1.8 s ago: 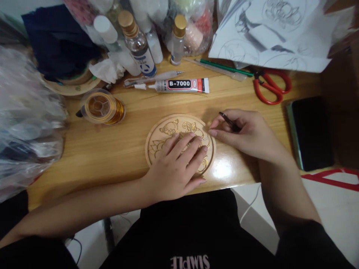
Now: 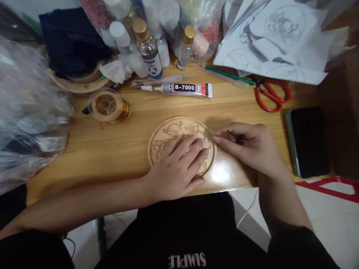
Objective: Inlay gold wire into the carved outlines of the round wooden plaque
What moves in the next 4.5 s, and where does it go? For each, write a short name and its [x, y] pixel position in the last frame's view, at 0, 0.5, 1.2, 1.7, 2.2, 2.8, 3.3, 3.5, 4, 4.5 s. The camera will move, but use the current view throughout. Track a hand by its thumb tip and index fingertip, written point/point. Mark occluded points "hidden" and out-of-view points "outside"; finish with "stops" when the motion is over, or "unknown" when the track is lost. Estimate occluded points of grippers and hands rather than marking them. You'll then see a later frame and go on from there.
black tweezers: [237, 137] [232, 129] [232, 129] [232, 129] [232, 129] [231, 129] [278, 133] [248, 165] [237, 165] [236, 165]
left hand: [205, 178]/[206, 152] [203, 178]/[206, 152] [203, 177]/[207, 155] [203, 176]/[206, 155] [203, 176]/[205, 151] [208, 188]/[205, 151] [204, 186]/[205, 151] stops
right hand: [213, 140]/[212, 138] [206, 138]/[214, 139] [207, 136]/[216, 139] [208, 136]/[217, 139] [210, 135]/[217, 138] [210, 136]/[216, 137] [298, 113]/[250, 127] [228, 155]/[226, 149] [220, 159]/[221, 153] [220, 159]/[219, 153]

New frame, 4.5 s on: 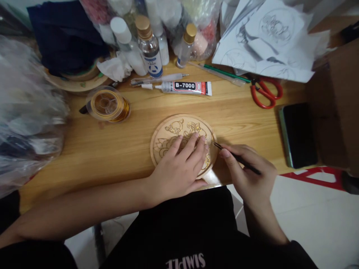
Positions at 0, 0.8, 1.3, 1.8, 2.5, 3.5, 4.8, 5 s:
black tweezers: [238, 158] [239, 157] [241, 154] [241, 153] [239, 153] [239, 153] stops

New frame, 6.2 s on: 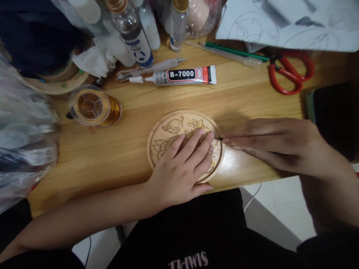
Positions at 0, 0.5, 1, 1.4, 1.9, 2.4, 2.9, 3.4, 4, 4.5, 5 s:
black tweezers: [250, 147] [253, 150] [254, 151] [255, 152] [260, 131] [243, 128] stops
red-handled scissors: [284, 66] [284, 66] [284, 66] [284, 66] [284, 66] [284, 66] [279, 76] [280, 88] [330, 127] [324, 127] [323, 124]
right hand: [248, 148]/[229, 148] [241, 151]/[229, 146] [237, 152]/[229, 147] [238, 152]/[227, 147] [248, 131]/[237, 119] [286, 101]/[279, 85] [281, 92]/[286, 77] [277, 106]/[284, 98] [309, 151]/[322, 137] [315, 154]/[320, 136] [316, 147]/[323, 129]

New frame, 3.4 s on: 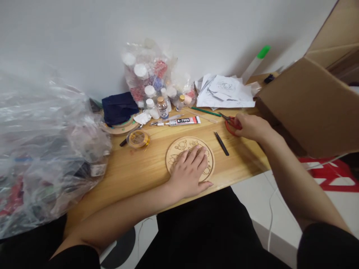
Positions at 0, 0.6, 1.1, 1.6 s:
red-handled scissors: [232, 123] [244, 132] stops
right hand: [235, 131]/[237, 127] [244, 143]/[248, 138] [246, 144]/[247, 137] [246, 141]/[247, 135]

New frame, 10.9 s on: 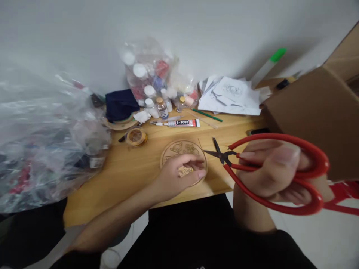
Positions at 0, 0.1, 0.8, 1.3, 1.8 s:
red-handled scissors: [265, 167] [265, 166] [267, 159] [285, 171] [272, 159]
short piece of gold wire: [200, 146] [200, 144] [199, 145] [206, 155] [208, 166]
left hand: [203, 170]/[204, 165] [200, 165]/[206, 160] [197, 154]/[199, 150] [209, 170]/[215, 160] [210, 184]/[218, 180]

